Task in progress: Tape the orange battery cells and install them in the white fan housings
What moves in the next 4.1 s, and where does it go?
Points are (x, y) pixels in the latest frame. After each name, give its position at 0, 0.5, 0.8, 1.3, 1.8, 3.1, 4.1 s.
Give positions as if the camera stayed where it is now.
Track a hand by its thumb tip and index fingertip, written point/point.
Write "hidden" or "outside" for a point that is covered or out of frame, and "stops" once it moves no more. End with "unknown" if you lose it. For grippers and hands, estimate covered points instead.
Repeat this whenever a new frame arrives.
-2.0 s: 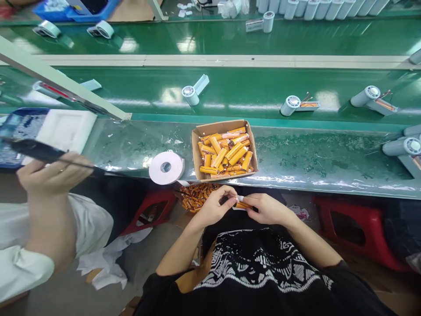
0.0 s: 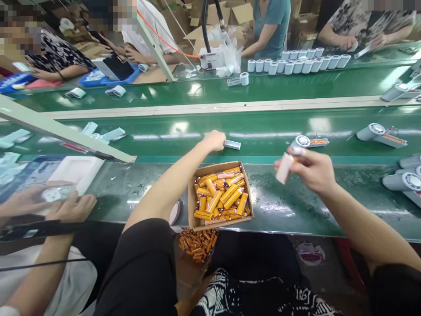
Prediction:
white tape roll: (175, 212) (175, 212) (175, 212) (175, 212) (175, 212) (151, 225) (184, 218)
orange battery cell: (288, 164) (240, 138) (241, 138) (243, 141) (245, 144) (290, 141) (290, 141)
white fan housing: (227, 143) (232, 143) (234, 143) (237, 139) (238, 143) (280, 138) (280, 138)
left hand: (220, 149)/(223, 146) (227, 142)/(228, 143) (231, 139)/(231, 141) (234, 136)/(235, 138) (229, 135)/(234, 131) (175, 233)/(159, 216) (179, 233)/(192, 218)
right hand: (286, 167)/(282, 155) (235, 139)/(236, 133) (237, 144)/(239, 140) (236, 148)/(237, 140) (250, 151)/(247, 147) (197, 203)/(197, 196) (201, 213)/(210, 211)

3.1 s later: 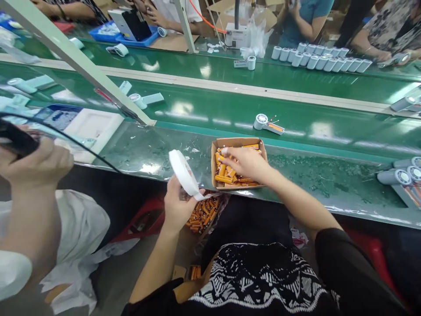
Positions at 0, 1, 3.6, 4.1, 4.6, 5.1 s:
white tape roll: (185, 175) (212, 176) (177, 158) stops
orange battery cell: hidden (240, 164) (314, 118) (264, 110) (258, 118) hidden
white fan housing: (145, 100) (145, 100) (211, 102) (253, 116) (253, 115) (258, 115)
left hand: (201, 188)/(188, 172) (205, 189)/(219, 177) (206, 110)/(206, 112) (246, 119)/(247, 121) (252, 114)/(251, 116) (256, 115)/(256, 116)
right hand: (223, 167)/(221, 162) (233, 171)/(239, 171) (317, 146)/(331, 138) (260, 121)/(260, 112) (255, 127)/(253, 123) (257, 129)/(258, 126)

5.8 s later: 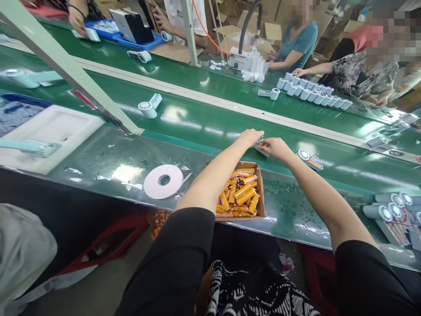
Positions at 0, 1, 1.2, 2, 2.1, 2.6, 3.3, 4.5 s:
white tape roll: (163, 181) (162, 180) (159, 179) (185, 203) (187, 206) (196, 212) (228, 206) (166, 183)
orange battery cell: hidden hidden hidden hidden (214, 199) (228, 215) (285, 211) (344, 179)
white fan housing: (261, 146) (278, 161) stops
white fan housing: (150, 106) (150, 106) (150, 106) (150, 106) (150, 106) (150, 106) (150, 106) (230, 123)
left hand: (257, 139)/(258, 139) (168, 198)/(168, 185) (164, 201)/(165, 185) (179, 225)/(186, 211) (179, 226)/(189, 213) (185, 229)/(204, 216) (241, 224)/(241, 213) (217, 130)/(218, 129)
right hand: (260, 146)/(260, 146) (286, 204)/(285, 202) (253, 219)/(247, 210) (214, 187)/(221, 186) (216, 190)/(218, 186) (224, 219)/(223, 200) (264, 202)/(269, 185) (327, 190)/(345, 181)

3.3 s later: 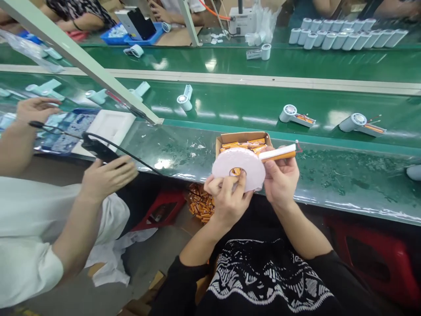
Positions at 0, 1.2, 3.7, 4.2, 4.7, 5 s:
white tape roll: (238, 170) (189, 161) (187, 157) (207, 170) (197, 179) (208, 183)
orange battery cell: (279, 154) (366, 116) (283, 116) stops
white fan housing: (185, 97) (236, 95) (275, 113) stops
left hand: (251, 185)/(249, 174) (226, 108)/(228, 107) (195, 168)/(194, 160) (205, 182)/(205, 175) (210, 190)/(203, 180) (215, 199)/(212, 191)
right hand: (267, 158)/(276, 146) (351, 149)/(378, 135) unknown

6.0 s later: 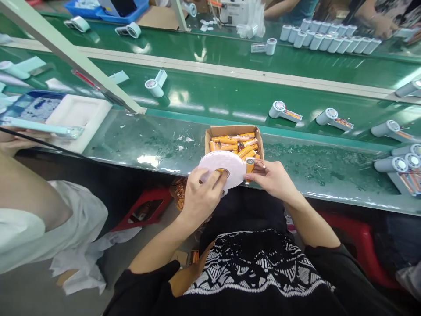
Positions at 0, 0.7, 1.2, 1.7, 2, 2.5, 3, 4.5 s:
white tape roll: (222, 169) (177, 153) stops
orange battery cell: (251, 167) (325, 127) (312, 108) (300, 91) (264, 99) (263, 104) (261, 108) (282, 108)
white fan housing: (156, 83) (156, 83) (169, 68) (249, 104) (252, 106) (253, 101) (255, 108) (293, 107)
left hand: (217, 184)/(229, 171) (192, 172)/(188, 160) (177, 77)/(169, 73) (235, 110)/(240, 112) (244, 108)/(244, 111) (253, 101)/(251, 96) (249, 102)/(245, 98) (188, 165)/(187, 153)
right hand: (243, 176)/(248, 171) (330, 126)/(343, 120) unknown

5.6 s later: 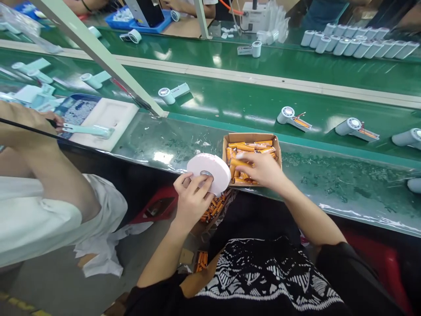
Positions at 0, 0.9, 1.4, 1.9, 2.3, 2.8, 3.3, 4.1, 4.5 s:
white tape roll: (209, 173) (200, 172) (201, 162) (201, 162) (201, 162) (201, 162) (201, 162) (200, 166) (221, 175)
orange battery cell: (239, 163) (384, 116) (353, 155) (353, 124) (291, 108) (280, 105) (268, 102) stops
white fan housing: (173, 92) (173, 92) (192, 86) (235, 103) (273, 119) (274, 115) (272, 110) stops
left hand: (208, 185)/(215, 179) (216, 189)/(213, 178) (194, 99)/(190, 96) unknown
right hand: (234, 168)/(232, 162) (361, 129)/(382, 116) (348, 167)/(365, 161) (341, 139)/(351, 133) (281, 118)/(284, 111) (267, 127)/(270, 125) (287, 149)/(287, 151) (226, 226)/(233, 227) (258, 169)/(253, 165)

